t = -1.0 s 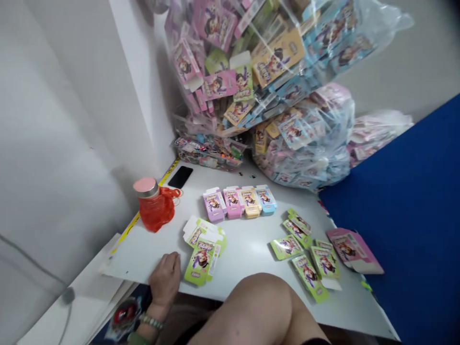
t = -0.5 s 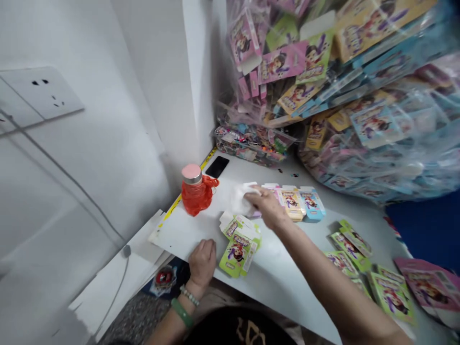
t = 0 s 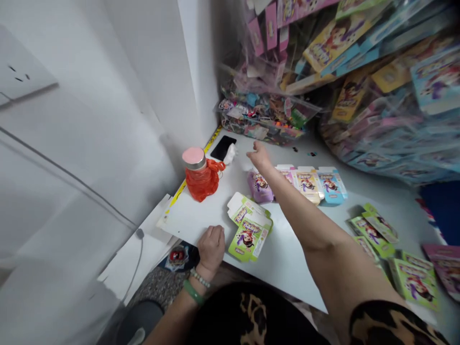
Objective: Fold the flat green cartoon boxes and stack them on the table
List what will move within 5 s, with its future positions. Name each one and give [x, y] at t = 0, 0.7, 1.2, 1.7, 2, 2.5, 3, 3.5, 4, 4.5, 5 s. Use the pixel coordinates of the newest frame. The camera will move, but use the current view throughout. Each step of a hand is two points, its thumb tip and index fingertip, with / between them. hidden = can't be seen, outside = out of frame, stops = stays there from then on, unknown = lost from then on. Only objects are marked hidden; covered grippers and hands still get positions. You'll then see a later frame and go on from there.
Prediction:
green cartoon box: [248, 240] [261, 244] [290, 283] [283, 291] [292, 299] [290, 287] [295, 316] [299, 318] [305, 321] [311, 315] [307, 303]
left hand: [220, 230]/[223, 233] [248, 248]/[243, 257] [279, 250]/[289, 254] [282, 260]/[283, 251] [289, 267]/[275, 251] [281, 265]/[267, 242] [287, 289]/[275, 279] [289, 291]/[286, 275] [294, 297]/[289, 270] [294, 291]/[292, 278] [297, 278]/[293, 260]
right hand: [247, 153]/[247, 148] [273, 245]/[273, 238] [301, 266]/[303, 271] [278, 266]/[271, 252] [282, 276]/[283, 259] [295, 276]/[290, 255] [297, 304]/[300, 294] [297, 293]/[296, 294] [299, 286]/[293, 287] [302, 293]/[291, 280] [313, 286]/[308, 282]

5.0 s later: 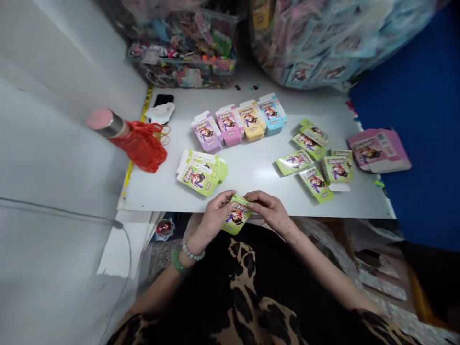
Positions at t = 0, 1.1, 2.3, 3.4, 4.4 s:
green cartoon box: [236, 216] [237, 223] [228, 217] [309, 171] [309, 171]
green cartoon box: [198, 178] [198, 178] [198, 178] [198, 187] [226, 214]
left hand: [237, 202]/[236, 191] [240, 210]/[237, 195] [218, 197]/[222, 193] [190, 190]/[195, 189] [229, 202]/[237, 189]
right hand: [248, 203]/[246, 202] [243, 210]/[236, 201] [228, 202]/[220, 194] [207, 186]/[209, 183] [233, 203]/[235, 197]

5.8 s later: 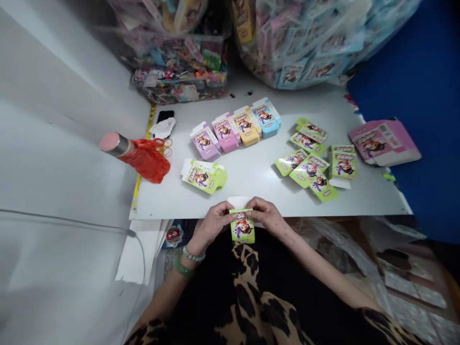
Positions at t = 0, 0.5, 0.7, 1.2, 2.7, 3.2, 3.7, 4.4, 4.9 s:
green cartoon box: [242, 225] [237, 218] [237, 219] [237, 221] [305, 152] stops
green cartoon box: [201, 176] [201, 176] [201, 176] [201, 176] [201, 183] [212, 207] [221, 216] [227, 212] [235, 225]
left hand: [239, 215]/[235, 213] [238, 209]/[239, 204] [238, 208]/[239, 200] [237, 210]/[236, 198] [201, 193]/[200, 199] [200, 203]/[214, 196] [221, 213]/[232, 204] [222, 207]/[216, 190] [228, 211]/[224, 211]
right hand: [245, 213]/[250, 211] [245, 207]/[245, 209] [242, 205]/[241, 203] [246, 207]/[236, 207] [215, 187]/[213, 185] [216, 199]/[214, 193] [224, 211]/[228, 208] [232, 208]/[234, 196] [233, 208]/[233, 209]

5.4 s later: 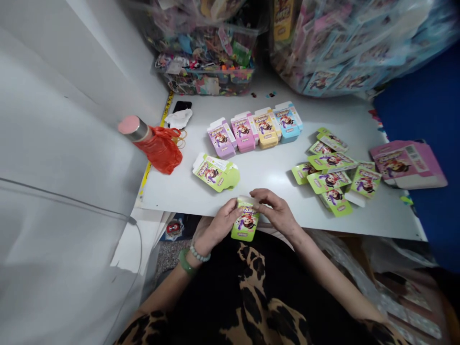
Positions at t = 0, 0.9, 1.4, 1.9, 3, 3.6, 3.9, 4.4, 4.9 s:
green cartoon box: [245, 221] [240, 222] [248, 223] [361, 231] stops
green cartoon box: [211, 173] [211, 173] [211, 173] [211, 173] [232, 225] [239, 211] [237, 211] [244, 228] [241, 227]
left hand: [245, 208]/[247, 203] [241, 206]/[241, 196] [248, 204]/[245, 206] [204, 185]/[201, 188] [235, 209]/[245, 207] [236, 204]/[233, 197] [233, 205]/[227, 190] [241, 215]/[232, 198] [244, 210]/[245, 203]
right hand: [253, 207]/[254, 203] [247, 212]/[237, 203] [252, 208]/[243, 208] [259, 176]/[254, 165] [241, 214]/[229, 206] [246, 204]/[242, 199] [245, 206]/[244, 192] [248, 212]/[248, 198] [246, 212]/[249, 211]

